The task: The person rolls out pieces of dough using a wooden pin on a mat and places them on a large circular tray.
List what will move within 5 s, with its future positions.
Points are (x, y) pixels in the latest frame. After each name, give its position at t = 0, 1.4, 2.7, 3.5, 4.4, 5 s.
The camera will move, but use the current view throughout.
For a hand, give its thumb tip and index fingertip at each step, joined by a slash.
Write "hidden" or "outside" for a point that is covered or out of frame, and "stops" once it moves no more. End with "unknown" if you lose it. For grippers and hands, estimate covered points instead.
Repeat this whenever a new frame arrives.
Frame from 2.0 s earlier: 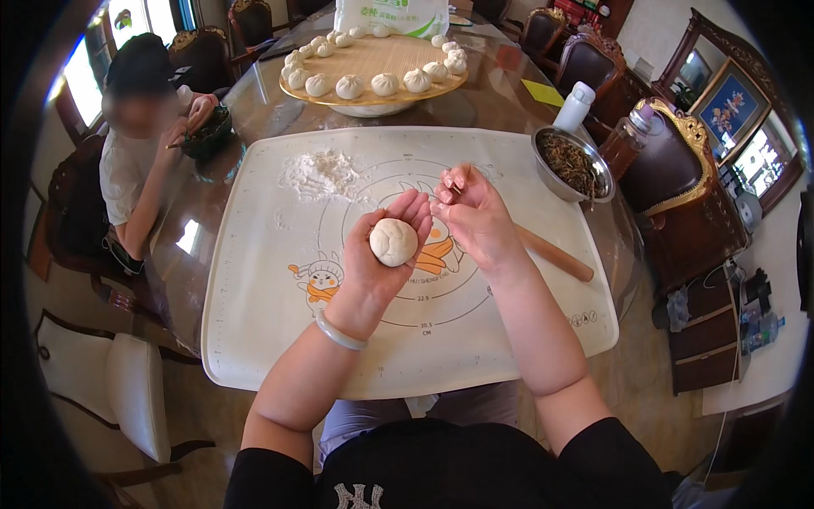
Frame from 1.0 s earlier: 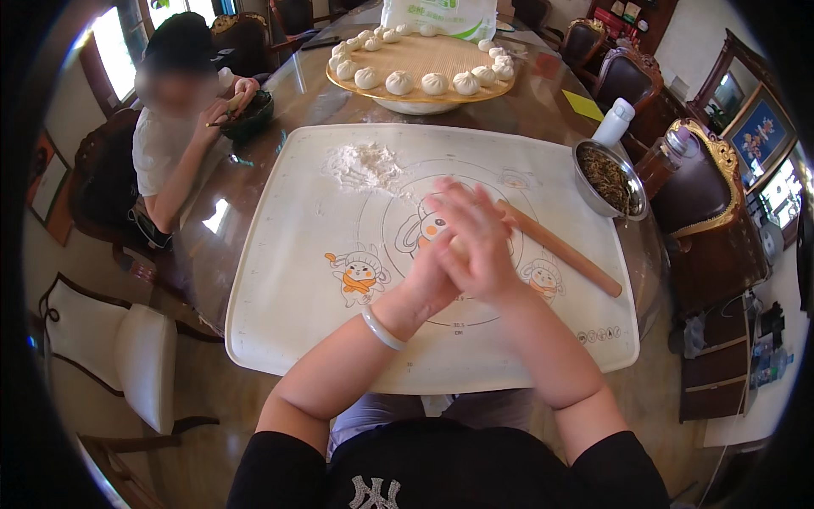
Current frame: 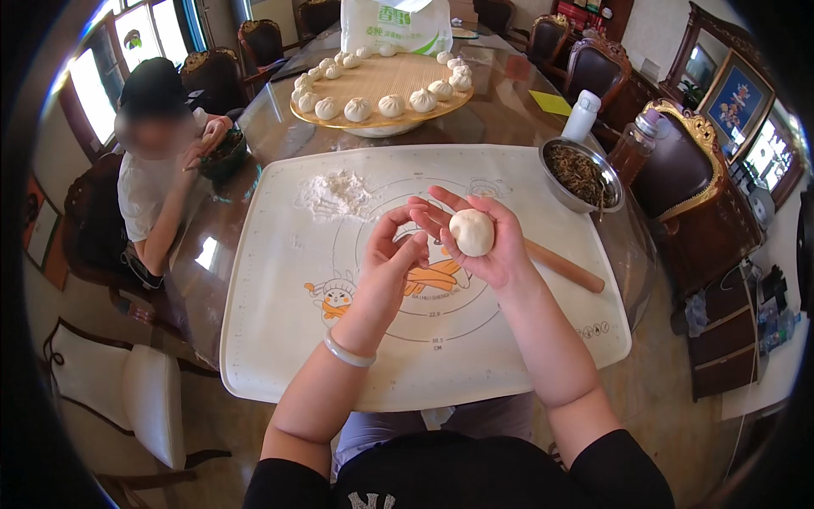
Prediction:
larger white dough ball: (472, 232) (466, 240) (511, 230) hidden hidden hidden
left hand: (423, 234)/(423, 212) (440, 251)/(452, 236) (473, 330)/(480, 330) (384, 236)/(430, 220) (360, 214)/(401, 196) (417, 243)/(447, 231)
right hand: (474, 197)/(434, 190) (482, 186)/(422, 186) (538, 174)/(475, 159) (372, 294)/(356, 268) (367, 300)/(360, 252) (397, 272)/(385, 237)

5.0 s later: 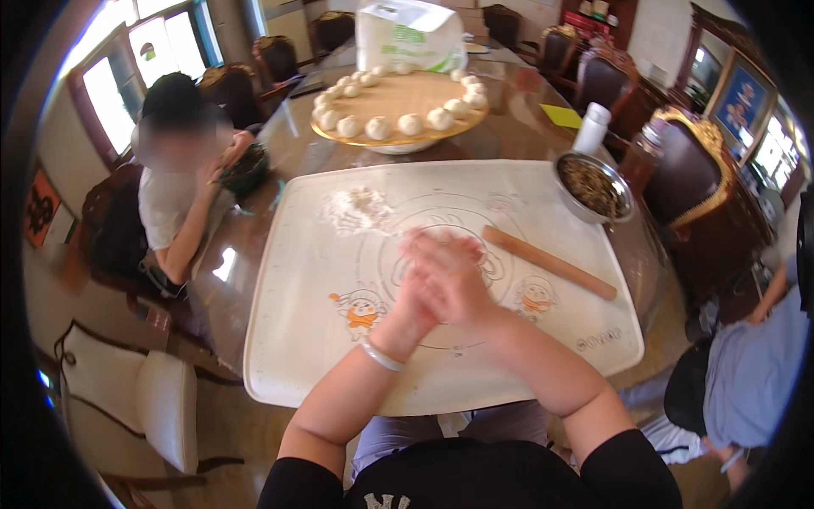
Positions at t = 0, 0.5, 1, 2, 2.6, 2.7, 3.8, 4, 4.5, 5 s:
larger white dough ball: hidden hidden (445, 275) (389, 280) (390, 274) (407, 268) (398, 266) (464, 261) (422, 253) (444, 257)
left hand: (436, 255)/(464, 243) (437, 246)/(472, 242) (429, 246)/(466, 233) (351, 234)/(364, 206) (350, 231)/(350, 201) (381, 236)/(386, 209) (365, 229)/(364, 203) (446, 263)/(455, 228) (398, 237)/(442, 229) (468, 271)/(459, 253)
right hand: (418, 282)/(406, 249) (425, 272)/(410, 241) (435, 252)/(424, 218) (391, 299)/(399, 247) (402, 292)/(398, 248) (423, 267)/(405, 238) (420, 272)/(401, 245) (488, 211)/(460, 205) (425, 252)/(432, 216) (428, 262)/(435, 247)

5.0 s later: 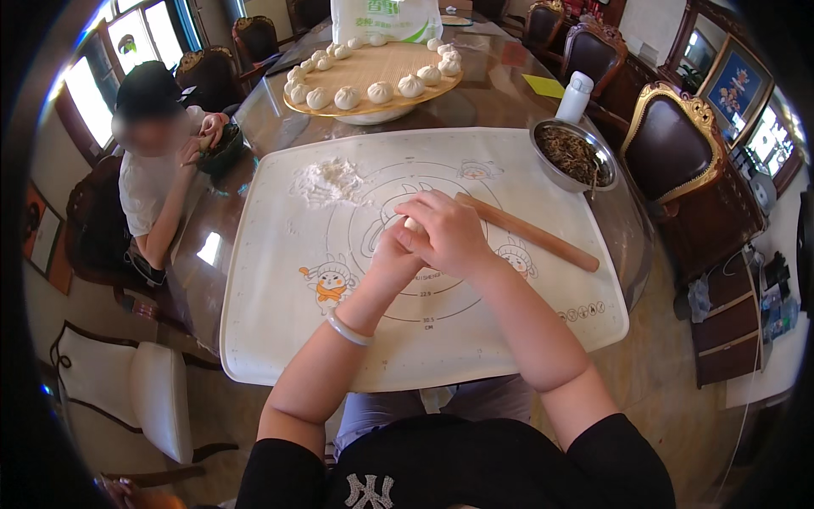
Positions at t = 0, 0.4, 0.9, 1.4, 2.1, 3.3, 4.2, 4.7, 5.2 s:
larger white dough ball: (415, 227) (408, 224) (388, 245) (372, 240) (420, 232) hidden (404, 231) (407, 228) (410, 225)
left hand: (441, 241)/(432, 223) (415, 218)/(426, 218) (352, 207)/(370, 178) (336, 203)/(347, 180) (445, 238)/(436, 223) (422, 243)/(414, 241) (420, 231)/(414, 230) (432, 238)/(419, 219) (432, 238)/(426, 230)
right hand: (396, 232)/(405, 216) (433, 186)/(417, 178) (396, 238)/(385, 203) (383, 249)/(376, 212) (417, 200)/(414, 192) (399, 219)/(412, 225) (376, 225)/(404, 219) (394, 213)/(405, 214) (380, 225)/(410, 220)

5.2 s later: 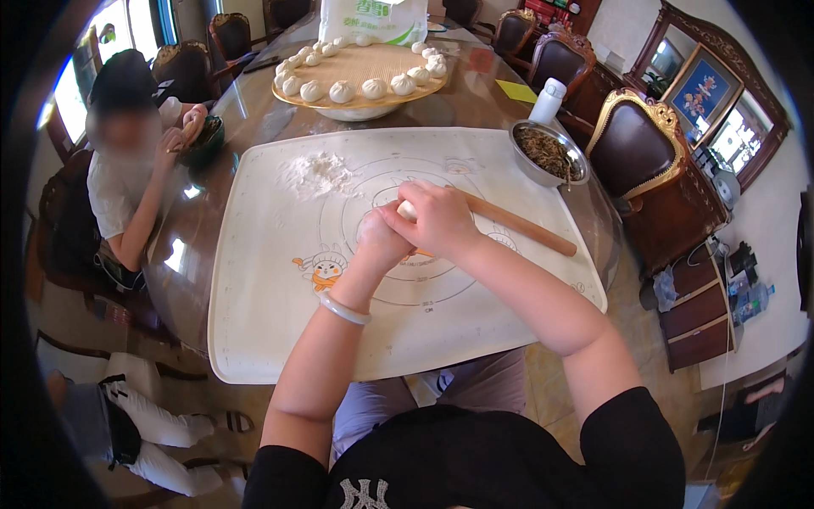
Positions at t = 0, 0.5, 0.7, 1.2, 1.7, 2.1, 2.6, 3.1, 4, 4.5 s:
larger white dough ball: (406, 214) (406, 219) (396, 225) (417, 226) (397, 226) (420, 248) (417, 243) (374, 213) (407, 216) (407, 216)
smaller white dough piece: hidden hidden hidden (396, 142) (401, 181) (373, 197) (367, 207) (416, 230) hidden hidden
left hand: (424, 227)/(417, 220) (430, 234)/(422, 223) (427, 230)/(419, 218) (444, 231)/(423, 216) (391, 182)/(412, 210) (432, 204)/(433, 244) (410, 189)/(428, 235) (354, 187)/(366, 194) (452, 253)/(458, 228) (447, 287)/(463, 263)
right hand: (381, 211)/(407, 208) (389, 210)/(405, 210) (386, 217)/(397, 215) (382, 128)/(404, 134) (393, 180)/(396, 176) (371, 205)/(373, 188) (365, 214)/(364, 202) (413, 247)/(410, 226) (504, 217)/(511, 219) (511, 214)/(516, 220)

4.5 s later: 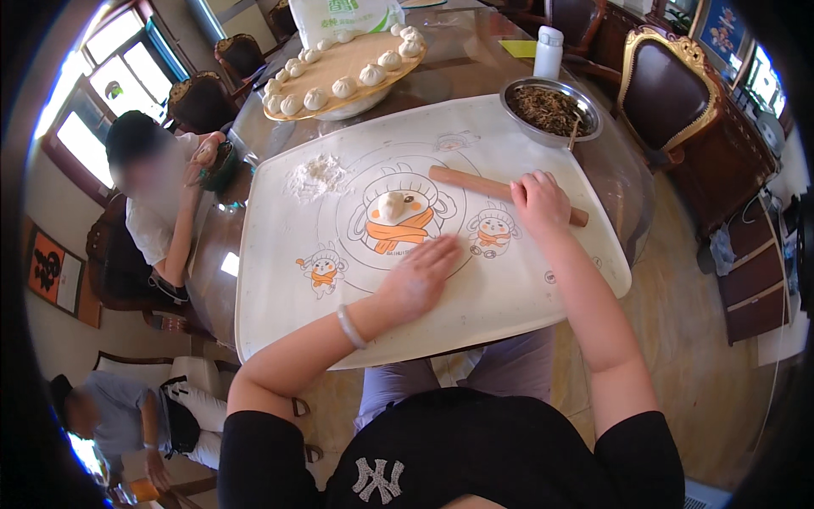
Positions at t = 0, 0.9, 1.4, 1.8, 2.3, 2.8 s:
left hand: (443, 273)/(458, 247) (350, 251)/(359, 233) (339, 231)/(356, 231) (362, 231)/(412, 216) (382, 249)/(435, 232) (377, 247)/(423, 224)
right hand: (513, 185)/(523, 191) (516, 181)/(525, 188) (490, 182)/(492, 177) (326, 311)/(299, 271) (326, 297)/(303, 248) (327, 353)/(289, 309)

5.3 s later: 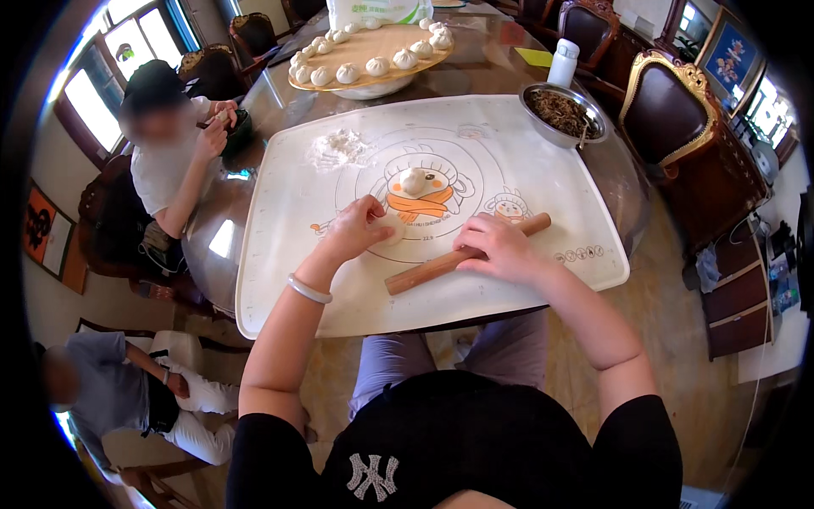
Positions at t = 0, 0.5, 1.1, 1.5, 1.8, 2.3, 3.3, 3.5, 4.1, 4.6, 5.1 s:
wooden rolling pin: (471, 253) (469, 249) (462, 243) (459, 230) (455, 228) (454, 227) (444, 210) (454, 231) (445, 211) (458, 246) (457, 242)
smaller white dough piece: (387, 229) (425, 226) (425, 221) (429, 220) (425, 218) (423, 217) (410, 209) (410, 216) (416, 222) (415, 229) (352, 164)
left hand: (387, 231)/(379, 213) (433, 223)/(431, 213) (421, 207)/(418, 201) (434, 220)/(430, 212) (423, 210)/(419, 204) (423, 215)/(418, 207) (408, 204)/(402, 201) (406, 202)/(401, 202) (413, 204)/(411, 198) (417, 222)/(418, 214) (342, 154)/(341, 150)
right hand: (461, 266)/(463, 247) (463, 236)/(467, 200) (451, 223)/(462, 190) (445, 197)/(456, 167) (441, 194)/(453, 167) (441, 191)/(456, 165) (425, 163)/(445, 136) (448, 207)/(469, 174) (436, 171)/(456, 146) (466, 252)/(483, 213) (460, 243)/(475, 207)

